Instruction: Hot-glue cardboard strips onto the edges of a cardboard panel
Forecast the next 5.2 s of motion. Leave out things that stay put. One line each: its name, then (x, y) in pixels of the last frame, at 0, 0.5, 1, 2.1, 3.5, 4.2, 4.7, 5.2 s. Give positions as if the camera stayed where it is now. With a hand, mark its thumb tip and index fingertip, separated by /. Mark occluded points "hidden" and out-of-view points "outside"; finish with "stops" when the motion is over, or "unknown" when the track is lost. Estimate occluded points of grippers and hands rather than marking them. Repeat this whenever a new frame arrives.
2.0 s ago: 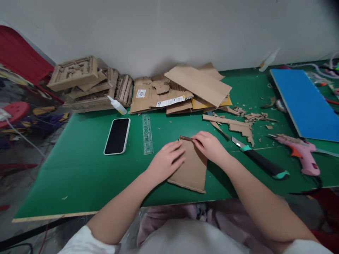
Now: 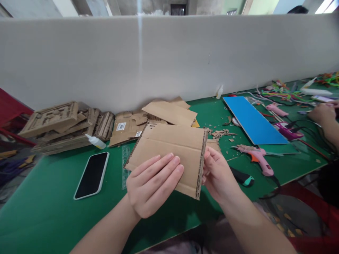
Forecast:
rectangular cardboard panel: (169, 156) (168, 160) (168, 153) (172, 161) (181, 178) (182, 186) stops
narrow layered cardboard strip: (203, 162) (203, 166) (204, 160) (189, 159) (195, 173) (196, 176) stops
left hand: (170, 178)/(182, 170) (170, 181)/(182, 174) (172, 179)/(184, 171) (169, 161)/(173, 157) (177, 177)/(184, 176) (183, 176)/(184, 175) (182, 170)/(181, 172) (183, 170)/(181, 171)
right hand: (203, 151)/(200, 160) (201, 153)/(198, 162) (206, 154)/(197, 153) (185, 171)/(186, 164) (197, 178)/(189, 168) (190, 173)/(193, 171) (187, 167)/(189, 166) (190, 154)/(189, 165)

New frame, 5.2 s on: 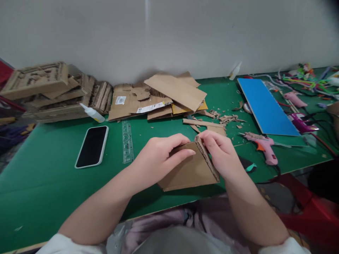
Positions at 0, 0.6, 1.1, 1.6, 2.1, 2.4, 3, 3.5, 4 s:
narrow layered cardboard strip: (207, 157) (205, 158) (210, 160) (212, 160) (212, 160) (211, 161) (208, 158) (203, 153) (200, 150)
left hand: (192, 151)/(188, 151) (195, 152)/(190, 152) (195, 149)/(190, 150) (195, 157)/(182, 159) (196, 157)/(180, 159) (197, 156)/(177, 158) (195, 155)/(176, 157) (196, 154)/(176, 156) (196, 154)/(174, 156)

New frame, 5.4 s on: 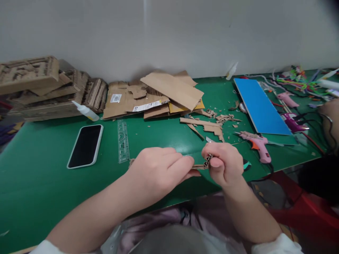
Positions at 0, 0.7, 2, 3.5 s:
rectangular cardboard panel: (195, 167) (182, 161) (181, 159) (182, 165)
narrow layered cardboard strip: (209, 160) (199, 143) (199, 142) (200, 150)
left hand: (194, 172)/(187, 166) (187, 148)/(170, 151) (189, 147)/(169, 150) (192, 152)/(172, 152)
right hand: (213, 164)/(202, 161) (198, 138)/(208, 150) (199, 137)/(204, 151) (197, 136)/(200, 151)

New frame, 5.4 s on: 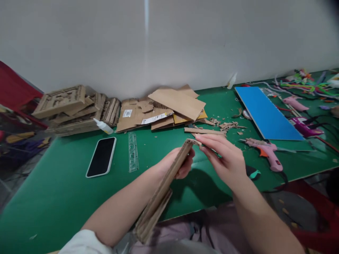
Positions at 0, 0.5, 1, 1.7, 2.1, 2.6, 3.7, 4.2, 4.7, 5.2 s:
rectangular cardboard panel: (163, 187) (165, 185) (179, 163) (181, 168) stops
narrow layered cardboard strip: (195, 143) (196, 137) (191, 139) (186, 147) (184, 149) (184, 148) (181, 147) (186, 149) stops
right hand: (205, 152)/(196, 140) (200, 147)/(194, 141) (197, 144)/(193, 143) (190, 150)/(187, 149) (190, 151)/(188, 152) (188, 150)/(187, 150) (182, 147)/(179, 145) (191, 153)/(190, 150) stops

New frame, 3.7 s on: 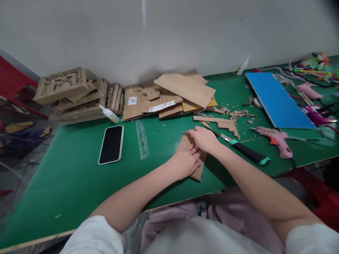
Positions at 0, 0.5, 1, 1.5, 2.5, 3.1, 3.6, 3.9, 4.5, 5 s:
rectangular cardboard panel: (191, 155) (191, 155) (191, 155) (191, 155) (190, 156) (190, 159) (186, 158) (187, 160) (193, 173) (193, 173)
narrow layered cardboard strip: (191, 135) (195, 137) (195, 136) (195, 136) (199, 138) (192, 137) (180, 136) (181, 137) (172, 165) (171, 165)
left hand: (201, 163)/(200, 155) (200, 164)/(200, 155) (198, 162)/(200, 154) (197, 159)/(199, 151) (192, 148)/(198, 136) (191, 138)/(188, 140) (185, 136)/(186, 136) (184, 139)/(185, 137) (172, 144)/(173, 141) (162, 142)/(175, 136)
right hand: (192, 135)/(188, 134) (202, 141)/(199, 138) (203, 138)/(201, 140) (203, 139)/(201, 140) (206, 145)/(203, 139) (199, 158)/(199, 150) (193, 154)/(188, 144) (195, 153)/(190, 143) (217, 161)/(217, 149) (223, 161)/(215, 148)

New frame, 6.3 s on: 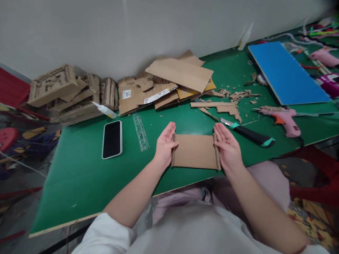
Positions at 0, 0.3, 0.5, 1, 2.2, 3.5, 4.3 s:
rectangular cardboard panel: (195, 151) (195, 151) (193, 151) (195, 160) (203, 158) (211, 157) (208, 147)
left hand: (178, 144)/(173, 121) (176, 144)/(170, 121) (175, 143)/(168, 120) (181, 145)/(175, 123) (179, 138)/(181, 147) (173, 133)/(175, 138) (170, 131)/(170, 133)
right hand: (216, 143)/(219, 123) (216, 140)/(223, 125) (214, 138)/(219, 127) (193, 144)/(194, 145) (191, 137)/(201, 139) (195, 140)/(204, 142) (181, 151)/(185, 151)

